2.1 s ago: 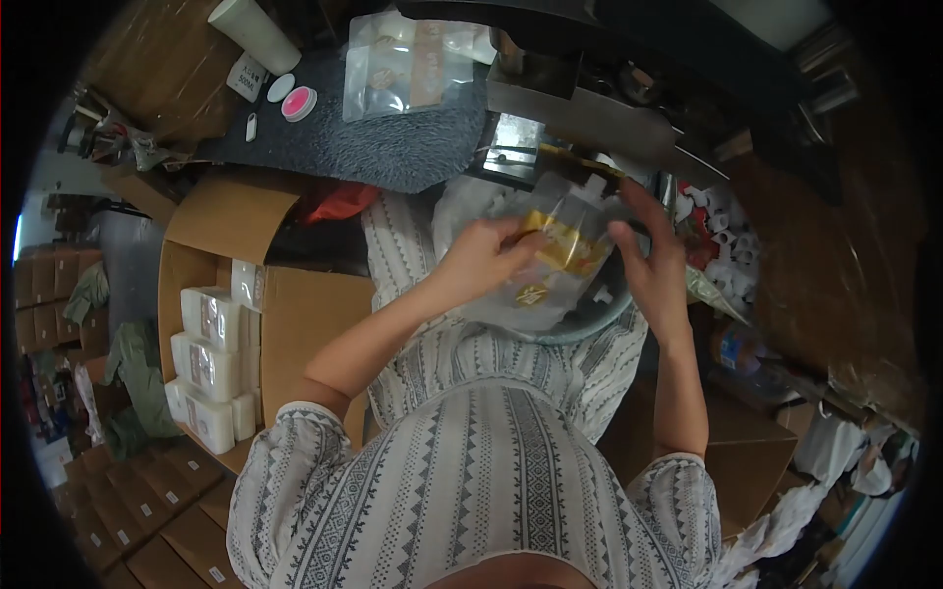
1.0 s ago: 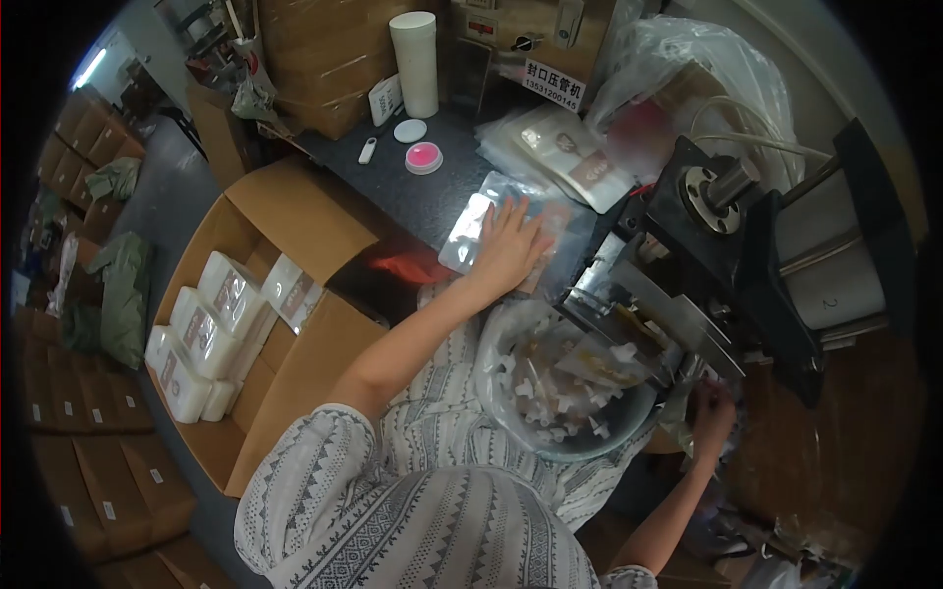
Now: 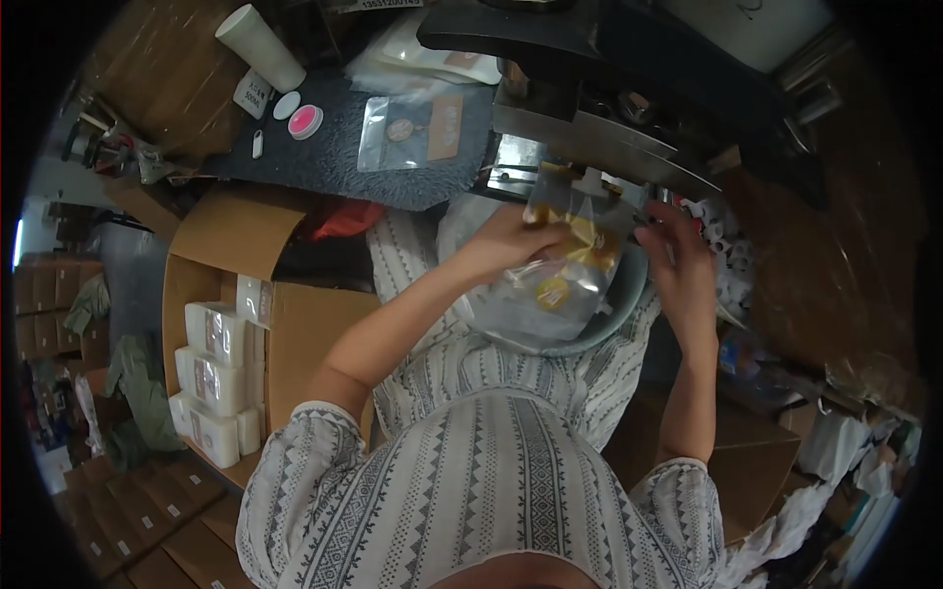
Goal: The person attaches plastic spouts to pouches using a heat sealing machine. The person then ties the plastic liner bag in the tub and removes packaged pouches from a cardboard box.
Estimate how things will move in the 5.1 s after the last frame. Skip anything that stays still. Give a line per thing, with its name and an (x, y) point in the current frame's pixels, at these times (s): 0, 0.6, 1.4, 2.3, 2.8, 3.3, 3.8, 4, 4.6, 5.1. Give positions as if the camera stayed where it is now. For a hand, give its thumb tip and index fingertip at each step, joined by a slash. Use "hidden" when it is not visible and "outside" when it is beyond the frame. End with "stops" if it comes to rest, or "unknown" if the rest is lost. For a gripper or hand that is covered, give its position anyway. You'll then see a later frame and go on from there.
clear printed pouch: (423, 131) (413, 179) (564, 258) (559, 252) (541, 284) (541, 284) hidden hidden hidden hidden
plastic liner bag of pouches: (523, 287) (523, 287) (523, 287) (523, 287) (523, 287) (536, 310) (515, 315) (515, 275) (554, 317) (560, 324)
left hand: (561, 234)/(563, 240) (428, 214)/(421, 197) (552, 242)/(545, 257) (537, 256)/(538, 257) (448, 270)/(441, 266) (516, 303)/(512, 299) (291, 300)/(317, 290) (198, 322)/(218, 310) (406, 228)/(429, 223) (501, 293)/(496, 281)
right hand: (642, 235)/(655, 211) (674, 244)/(670, 220) (620, 227)/(624, 201) (563, 352)/(568, 343) (517, 304)/(530, 280) (624, 289)/(634, 284) (623, 287)/(634, 287) (629, 291)/(637, 292) (697, 324)/(684, 313) (618, 312)/(616, 307)

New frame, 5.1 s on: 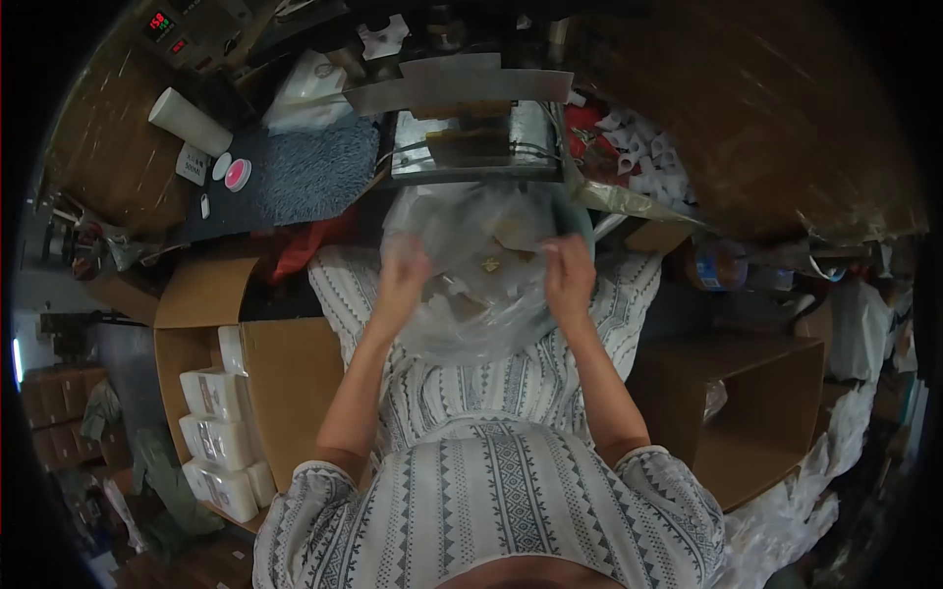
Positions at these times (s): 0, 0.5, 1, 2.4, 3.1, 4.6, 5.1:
plastic liner bag of pouches: (479, 269) (467, 258) (462, 266) (471, 267) (480, 258) (492, 296) (794, 434)
round blue-grey tub: (494, 268) (494, 268) (494, 268) (494, 268) (494, 268) hidden (488, 248)
left hand: (423, 263)/(421, 257) (507, 279)/(508, 239) (468, 219)/(485, 225) (490, 237)/(490, 244) (481, 239)/(483, 230) (378, 250)/(401, 251) (393, 276)/(407, 270)
right hand: (549, 248)/(545, 243) (476, 299)/(477, 289) (482, 249)/(484, 243) (495, 213)/(489, 215) (489, 213)/(482, 223) (620, 364)/(605, 364) (856, 503)/(858, 488)

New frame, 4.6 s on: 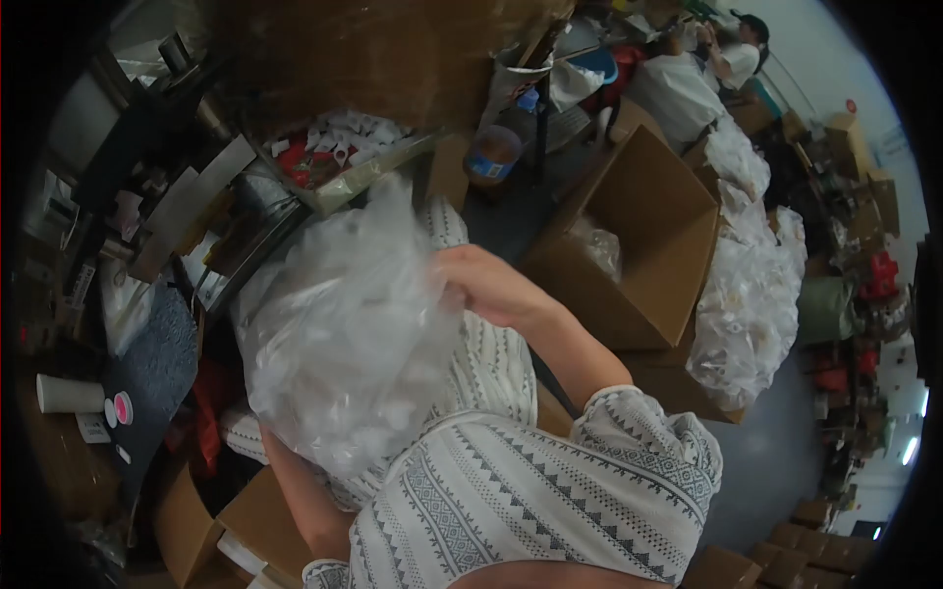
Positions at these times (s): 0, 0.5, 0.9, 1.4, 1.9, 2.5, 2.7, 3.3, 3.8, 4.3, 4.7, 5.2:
plastic liner bag of pouches: (351, 336) (677, 197) (617, 221) stops
empty clear plastic liner bag: hidden (306, 329) (306, 329) (308, 333) (298, 353) (270, 388) (249, 392) (271, 394) (284, 363) (290, 349) (325, 325) (322, 318)
round blue-grey tub: hidden (329, 308) (325, 314) (324, 313) (312, 321) (300, 306) stops
left hand: (254, 379)/(271, 366) (282, 390)/(288, 377) (276, 380)/(281, 378) (280, 388)/(285, 383) (229, 434)/(231, 434) (231, 457)/(237, 450) (235, 440)/(245, 432) (239, 461)/(242, 445) (234, 442)/(237, 432) (234, 428)/(202, 421) (346, 403)/(330, 400) (263, 404)/(264, 396)
right hand: (428, 278)/(418, 290) (771, 164)/(760, 157) (421, 228)/(425, 205) (368, 238)/(376, 219) (360, 243)/(375, 212) (292, 296)/(283, 286) (248, 422)/(238, 412) (275, 315)/(285, 325) (307, 386)/(297, 382) (339, 328)/(319, 315) (408, 334)/(401, 321) (395, 216)/(389, 219)

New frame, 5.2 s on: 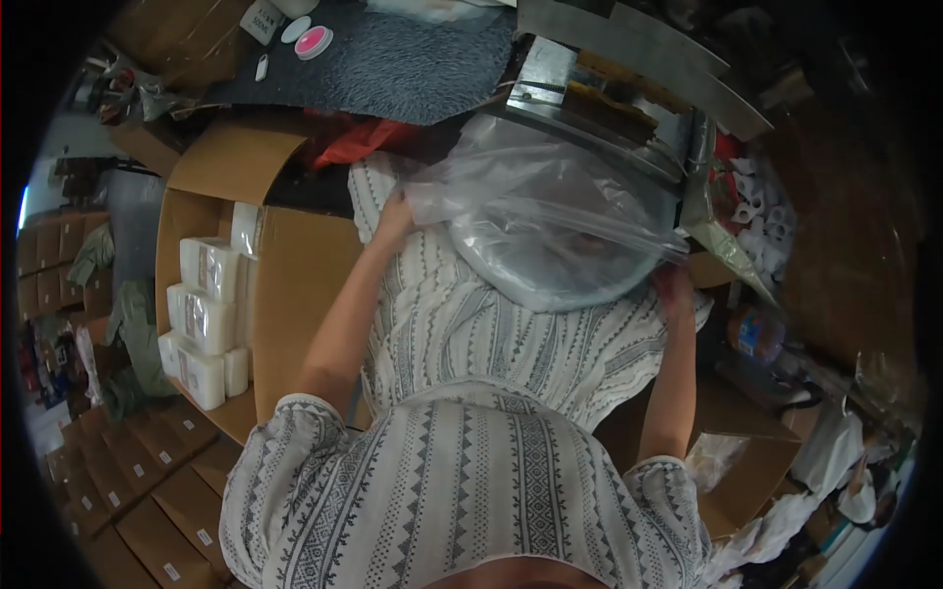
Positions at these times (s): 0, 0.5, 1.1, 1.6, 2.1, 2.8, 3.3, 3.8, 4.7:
empty clear plastic liner bag: (548, 221) (549, 212) (552, 215) (555, 220) (592, 233) (536, 215) (537, 212) (568, 207) (568, 207)
round blue-grey tub: (563, 218) (550, 204) (542, 213) (542, 214) (552, 212) stops
bundled stack of printed pouches: (246, 230) (246, 230) (246, 230) (246, 230) (246, 230) (283, 229) (265, 229) (238, 234) (514, 313)
left hand: (426, 199)/(433, 193) (487, 133)/(480, 122) (485, 126)/(490, 110) (500, 93)/(503, 81) unknown
right hand: (675, 254)/(668, 245) (658, 194)/(665, 181) (649, 186)/(654, 170) (641, 173)/(643, 159) (577, 258)/(578, 250) (533, 251)/(537, 240) (535, 260)/(538, 244) (303, 267)/(306, 176) (567, 342)/(550, 295)

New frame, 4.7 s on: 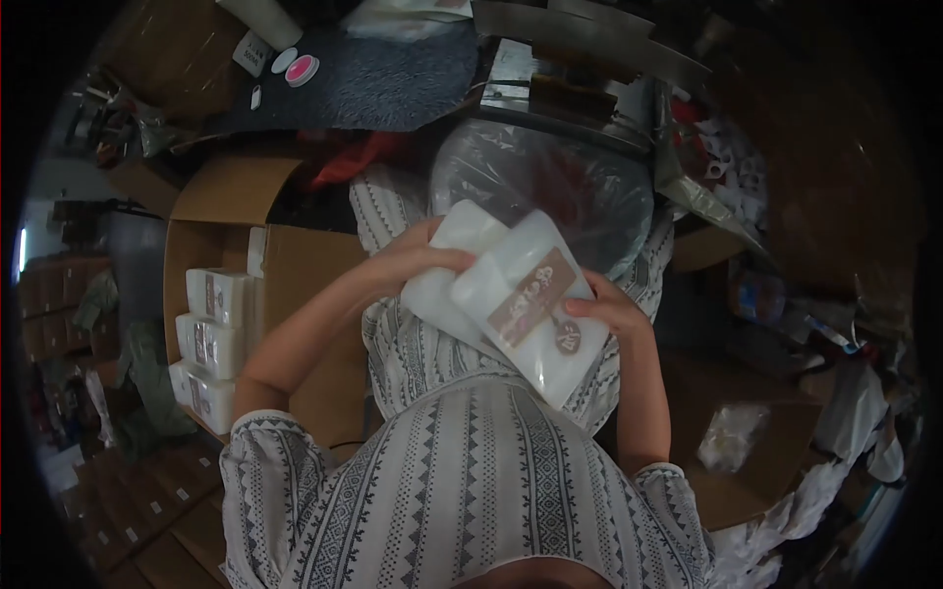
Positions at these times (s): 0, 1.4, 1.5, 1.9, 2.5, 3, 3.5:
bundled stack of printed pouches: (513, 299) (564, 189) (552, 217) (528, 291) (514, 279) (556, 283) (528, 262)
left hand: (476, 260)/(482, 236) (470, 226)/(483, 198) (441, 218)/(487, 191) (433, 251)/(496, 233) (452, 276)/(484, 238) (534, 336)/(522, 242) (490, 320)/(457, 228)
right hand: (565, 311)/(544, 273) (533, 261)/(548, 226) (503, 302)/(524, 259) (550, 310)/(549, 287) (701, 287)/(692, 301) (603, 290)/(607, 285) (792, 311)/(793, 318)

